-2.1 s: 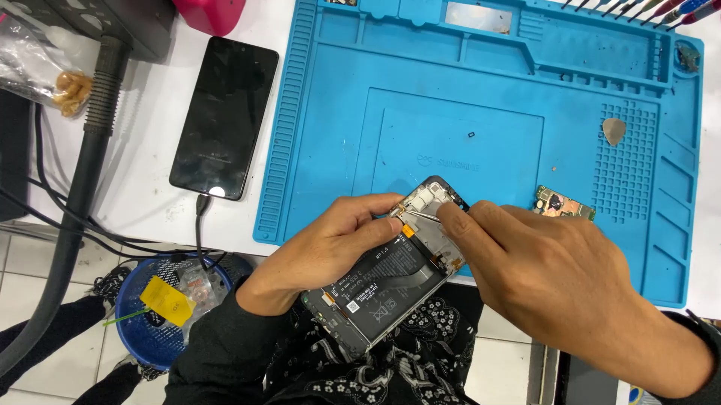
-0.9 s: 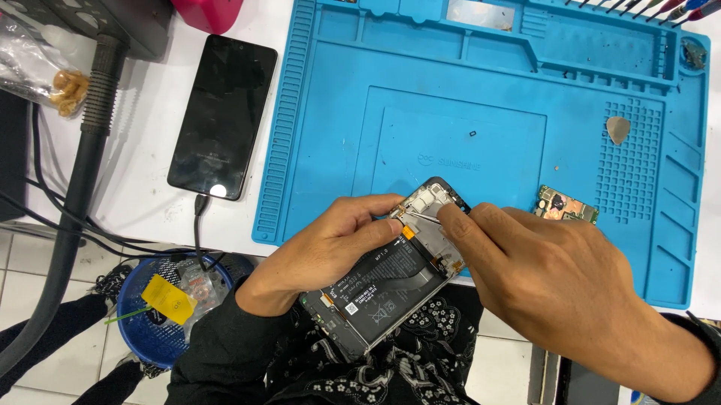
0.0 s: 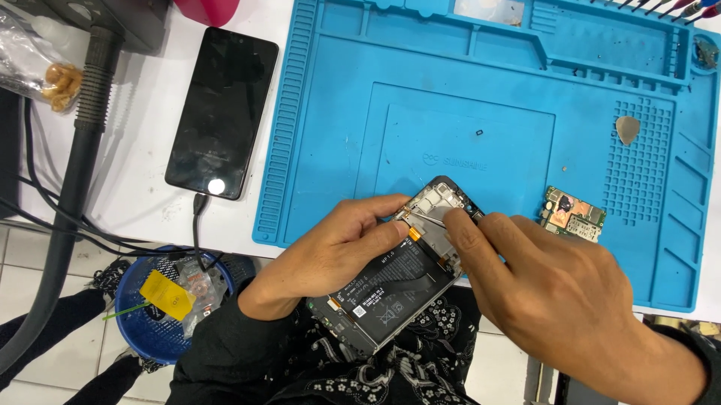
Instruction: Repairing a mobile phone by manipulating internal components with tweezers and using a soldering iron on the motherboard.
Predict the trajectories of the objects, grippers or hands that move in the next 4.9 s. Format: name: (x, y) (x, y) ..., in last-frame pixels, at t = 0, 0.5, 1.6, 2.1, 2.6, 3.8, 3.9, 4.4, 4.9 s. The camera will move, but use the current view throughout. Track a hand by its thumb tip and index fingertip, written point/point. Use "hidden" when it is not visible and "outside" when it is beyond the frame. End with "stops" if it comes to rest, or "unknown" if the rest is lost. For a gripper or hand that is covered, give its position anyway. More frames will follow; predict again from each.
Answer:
opened phone with exposed battery: (398, 269) (400, 272) (402, 272) (402, 271) (405, 267) (374, 153) (364, 156) stops
metal tweezers: (440, 223) (450, 229) (455, 228) (456, 230) (541, 215) (592, 285) (587, 288) (574, 295) (578, 289)
tiny flex cable component: (407, 210) (409, 214) (407, 216) (408, 217) (464, 186) (510, 264) (501, 266) (502, 276) (508, 266)
left hand: (407, 222)/(440, 215) (411, 226)/(441, 221) (412, 228)/(444, 221) (413, 230)/(443, 227) (411, 231)/(442, 217) (389, 171)/(352, 103) (440, 225)/(436, 182) (512, 288)/(508, 287) (504, 254)/(498, 267)
right hand: (471, 236)/(456, 218) (474, 239)/(457, 222) (469, 231)/(460, 224) (469, 235)/(458, 223) (516, 220)/(509, 201) (567, 291)/(559, 268) (562, 292)/(553, 275) (545, 298)/(536, 280) (510, 288)/(516, 260)

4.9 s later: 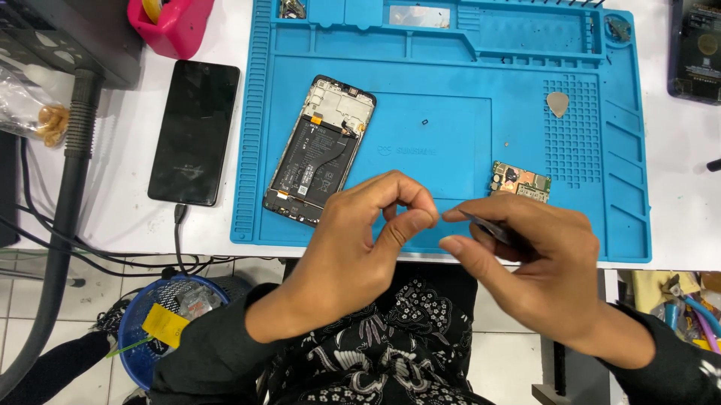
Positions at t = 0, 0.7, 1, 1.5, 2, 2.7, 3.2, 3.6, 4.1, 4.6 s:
metal tweezers: (501, 233) (501, 225) (494, 223) (490, 228) (499, 209) (503, 214) (496, 236) (473, 236) (455, 240) (456, 224)
tiny flex cable component: (436, 219) (442, 220) (442, 221) (430, 226) (434, 219) (426, 195) (426, 206) (408, 204) (401, 224) (398, 217)
left hand: (429, 208)/(429, 223) (433, 222)/(438, 212) (437, 230)/(436, 227) (422, 222)/(420, 230) (410, 214)/(417, 212) (412, 218)/(409, 219) (422, 215)/(421, 204) (395, 216)/(394, 218) (394, 224)/(396, 221) (396, 233)/(395, 182)
right hand: (446, 242)/(450, 218) (454, 220)/(453, 220) (451, 220)/(453, 231) (438, 228)/(439, 236) (445, 216)/(444, 224) (457, 208)/(442, 194) (458, 244)/(436, 203) (443, 240)/(417, 199) (404, 232)/(408, 224) (407, 219)/(393, 204)

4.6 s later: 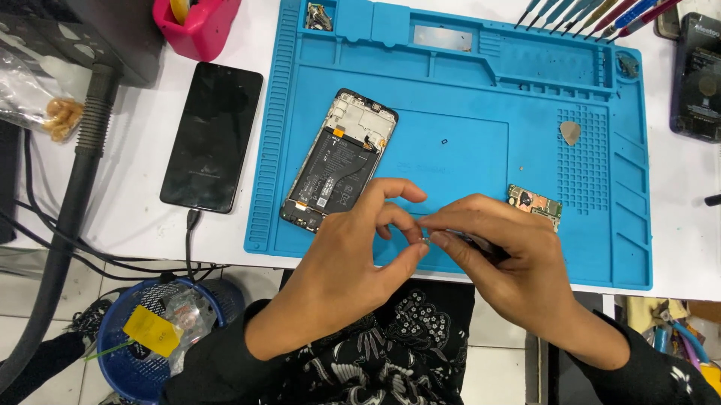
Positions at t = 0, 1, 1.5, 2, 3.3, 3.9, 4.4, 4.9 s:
metal tweezers: (484, 245) (494, 226) (519, 230) (550, 251) (652, 284) (696, 243) (657, 249) (609, 255)
soldering iron with green grip: hidden hidden hidden (430, 218) (573, 186) (623, 151) (580, 175) (530, 218)
right hand: (435, 237)/(421, 221) (451, 220)/(450, 228) (476, 223)/(475, 228) (503, 241)/(499, 249) (588, 251)/(577, 238) (635, 213)/(638, 202) (602, 225)/(603, 221) (573, 255)/(569, 240)

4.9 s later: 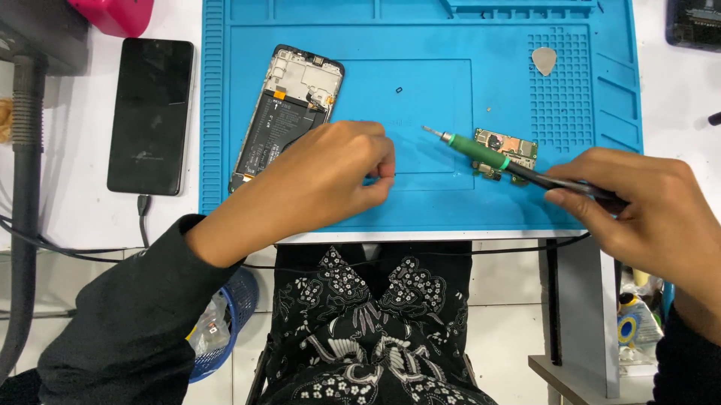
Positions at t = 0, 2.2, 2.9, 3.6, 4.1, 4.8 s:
metal tweezers: (591, 191) (710, 168) (515, 223) (502, 296) (466, 261) (457, 263)
tiny flex cable component: hidden hidden hidden (375, 221) (408, 254) (397, 259)
soldering iron with green grip: (498, 161) (618, 132) (462, 200) stops
left hand: (374, 179)/(373, 185) (222, 57)/(229, 54) unknown
right hand: (552, 196)/(548, 180) (667, 143)/(675, 118) (507, 208)/(515, 198) (449, 266)/(452, 255) (420, 258)/(418, 268) (406, 257)/(403, 266)

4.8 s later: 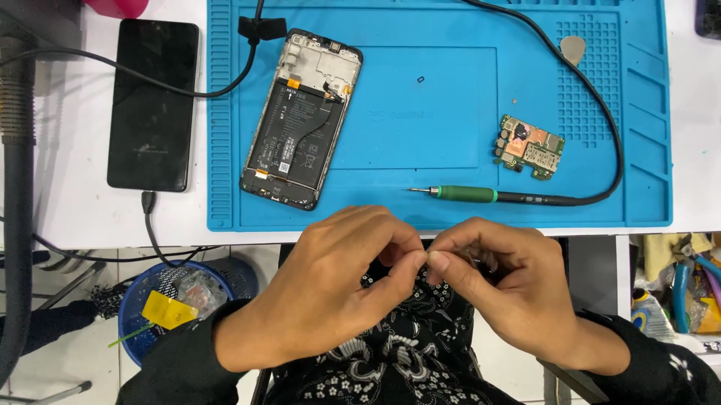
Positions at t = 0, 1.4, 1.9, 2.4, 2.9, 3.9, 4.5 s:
metal tweezers: (487, 262) (508, 266) (498, 230) (523, 271) (536, 243) (516, 228) (511, 226)
tiny flex cable component: (426, 259) (406, 187) (407, 185) stops
left hand: (424, 260)/(414, 265) (401, 174)/(400, 184) (394, 164)/(400, 184) (392, 163)/(397, 180) (392, 164)/(395, 179) (386, 163)/(388, 179) (382, 165)/(369, 172)
right hand: (433, 256)/(428, 265) (464, 261)/(461, 257) (493, 253)/(483, 200) (513, 257)/(493, 231) (476, 240)/(485, 215) (447, 217)/(466, 200) (447, 212)/(462, 197)

